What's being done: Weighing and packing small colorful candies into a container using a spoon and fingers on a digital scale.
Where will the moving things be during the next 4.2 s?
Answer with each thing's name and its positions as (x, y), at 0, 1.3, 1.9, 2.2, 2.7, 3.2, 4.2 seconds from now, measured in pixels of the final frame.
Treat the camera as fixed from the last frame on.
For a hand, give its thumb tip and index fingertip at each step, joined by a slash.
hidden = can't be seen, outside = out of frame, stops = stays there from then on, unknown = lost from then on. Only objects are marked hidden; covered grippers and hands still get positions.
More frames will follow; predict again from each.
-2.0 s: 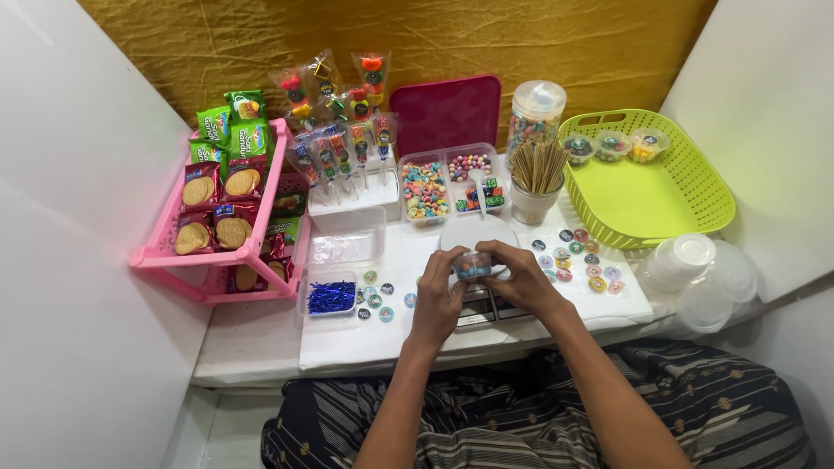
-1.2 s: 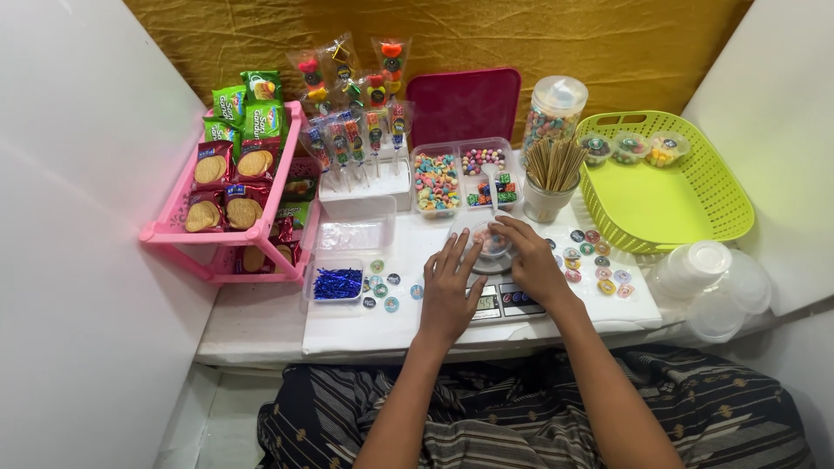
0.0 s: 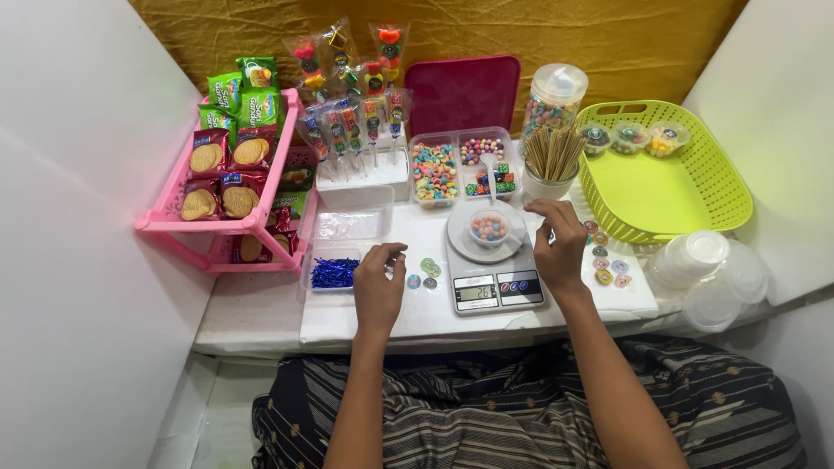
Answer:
left hand: (401, 259)/(408, 250) (384, 270)/(399, 254) (437, 273)/(434, 253) (437, 271)/(439, 256) (424, 274)/(435, 254) (425, 273)/(427, 267) (377, 287)/(388, 267)
right hand: (550, 222)/(523, 211) (542, 224)/(518, 213) (533, 222)/(509, 214) (529, 222)/(505, 215) (523, 221)/(504, 216) (495, 233)/(494, 223) (486, 241)/(488, 224)

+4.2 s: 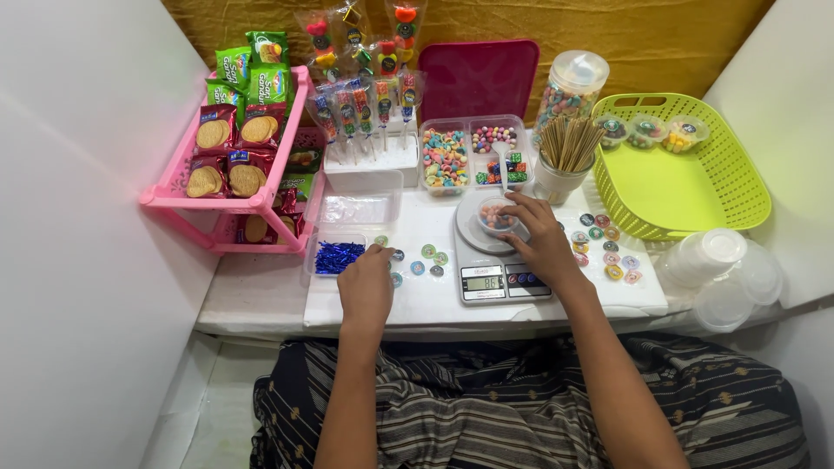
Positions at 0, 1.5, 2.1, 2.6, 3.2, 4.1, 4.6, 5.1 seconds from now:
left hand: (382, 273)/(394, 254) (378, 267)/(378, 256) (383, 256)/(385, 252) (481, 229)/(481, 222) (486, 223)/(487, 219) (484, 223)/(483, 222) (489, 223)/(485, 225) (490, 220)/(492, 215)

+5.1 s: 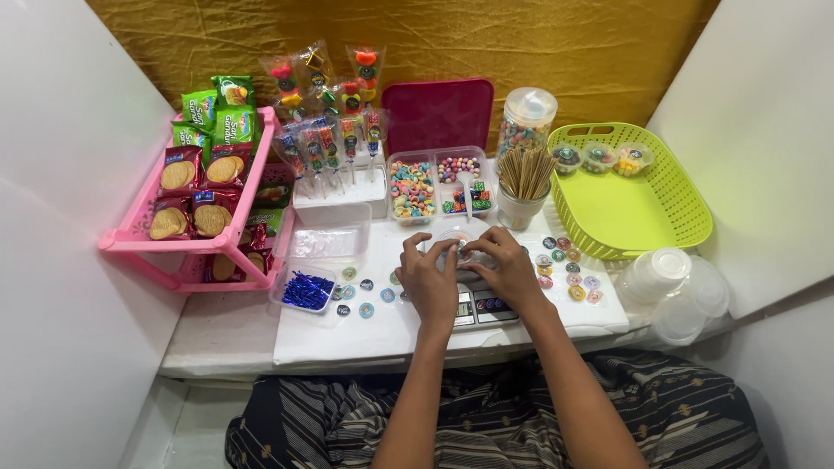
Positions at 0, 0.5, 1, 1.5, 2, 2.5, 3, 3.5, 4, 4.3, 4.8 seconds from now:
small clear cup of candies: (460, 246) (459, 247) (460, 248) (460, 247) (463, 243) (465, 246) (486, 239) (588, 201) (575, 195) (573, 186) (571, 187)
small round sticker: (460, 249) (457, 251) (457, 252) (458, 251) (462, 242) (462, 246) (486, 237) (536, 212) (573, 192) (570, 183) (570, 184)
left hand: (453, 248)/(455, 243) (447, 255)/(452, 247) (448, 257)/(457, 245) (450, 257)/(457, 248) (437, 251)/(439, 236) (463, 301)/(451, 266) (466, 301)/(453, 267) (466, 301)/(453, 271) stops
right hand: (464, 267)/(465, 252) (461, 266)/(465, 253) (461, 265)/(464, 253) (461, 264)/(464, 252) (457, 266)/(469, 249) (457, 260)/(459, 242) (484, 251)/(484, 228) (586, 199)/(594, 194) (584, 204)/(580, 201) (579, 202)/(574, 192) (633, 257)/(662, 235)

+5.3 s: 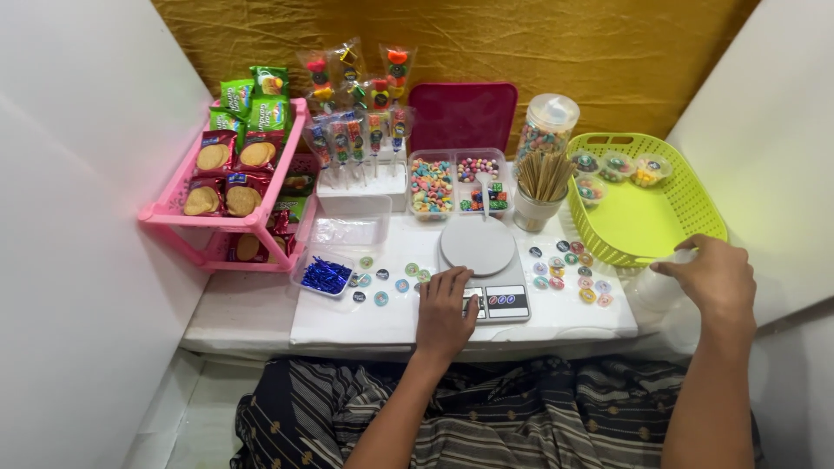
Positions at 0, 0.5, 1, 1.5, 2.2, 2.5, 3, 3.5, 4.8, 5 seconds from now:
stack of clear plastic cups: (667, 276) (671, 273) (671, 278) (670, 277) (682, 271) (703, 263) (756, 229) (573, 271) (672, 277) (666, 282)
empty clear cup with hinged lid: hidden hidden hidden hidden hidden hidden hidden (522, 251) (462, 265) (462, 264)
left hand: (475, 298)/(469, 271) (474, 300)/(469, 273) (475, 300)/(471, 275) (475, 301)/(471, 276) (474, 302)/(472, 277) (475, 302)/(472, 278) (473, 303)/(473, 278) (534, 318)/(533, 279) (450, 295)/(464, 283) (449, 296)/(464, 279)
right hand: (654, 272)/(683, 257) (660, 271)/(682, 251) (659, 288)/(681, 260) (657, 290)/(686, 258) (667, 284)/(700, 257) (682, 276)/(720, 246) (701, 232)/(773, 207) (519, 308)/(552, 247) (663, 295)/(681, 251) (656, 302)/(674, 260)

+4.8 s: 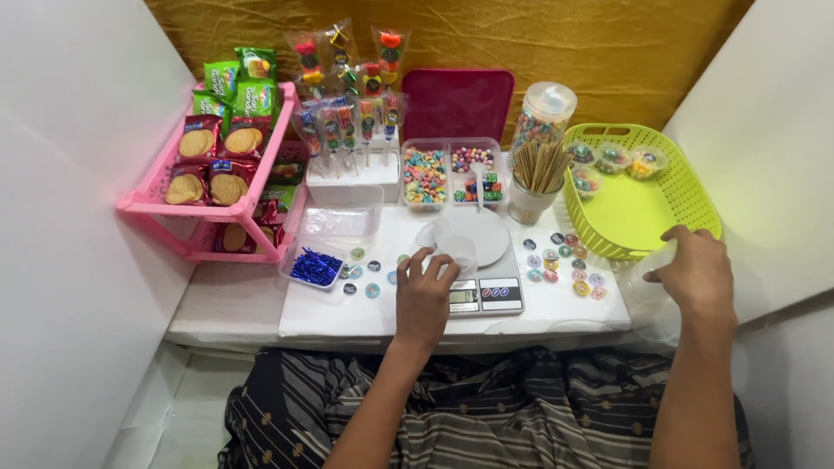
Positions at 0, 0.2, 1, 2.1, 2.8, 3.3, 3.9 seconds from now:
stack of clear plastic cups: (661, 264) (654, 270) (651, 274) (623, 226) (524, 262) (519, 273) (514, 276)
empty clear cup with hinged lid: (452, 253) (453, 251) (455, 248) (471, 244) (482, 245) hidden hidden
left hand: (440, 282)/(454, 270) (439, 283)/(454, 266) (457, 274)/(457, 267) (466, 266)/(464, 259) (479, 268)/(479, 254) (471, 279)/(493, 271) (493, 280)/(489, 288)
right hand: (650, 283)/(669, 240) (643, 290)/(662, 249) (642, 291)/(663, 253) (579, 242)/(633, 198) (488, 284)/(524, 236) (482, 286)/(517, 243) (480, 294)/(506, 253)

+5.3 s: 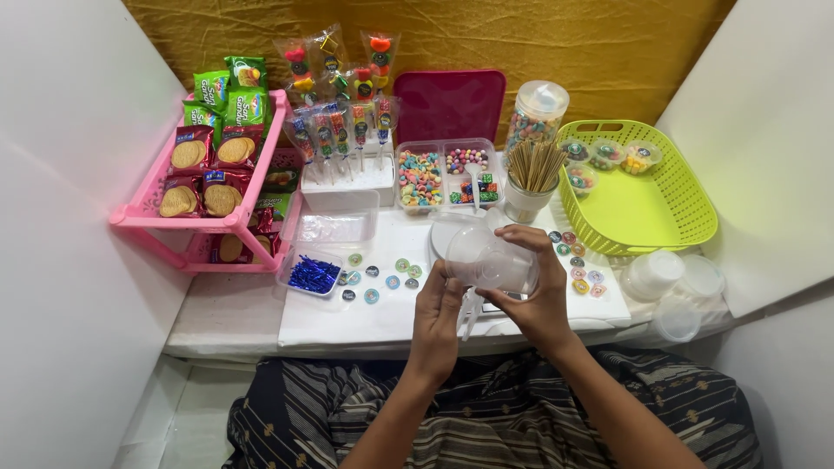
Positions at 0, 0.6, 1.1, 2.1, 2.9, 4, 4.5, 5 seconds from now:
stack of clear plastic cups: (504, 266) (513, 272) (720, 229) (652, 270) stops
empty clear cup with hinged lid: (468, 255) (487, 277) (441, 251) (443, 262) (451, 274) (463, 248) stops
small white plastic spoon: (474, 182) (474, 182) (474, 182) (474, 182) (474, 182) (467, 183) (467, 176) (462, 158)
left hand: (453, 280)/(478, 283) (467, 289)/(484, 303) (438, 270)/(437, 274) (458, 282)/(448, 287) (472, 289)/(458, 268) (457, 281)/(419, 232) stops
right hand: (470, 284)/(506, 239) (476, 283)/(510, 242) (700, 239)/(729, 203) (646, 293)/(658, 236) (455, 302)/(460, 287) (495, 211)/(470, 193) (479, 198)/(465, 198) (471, 158)/(464, 158)

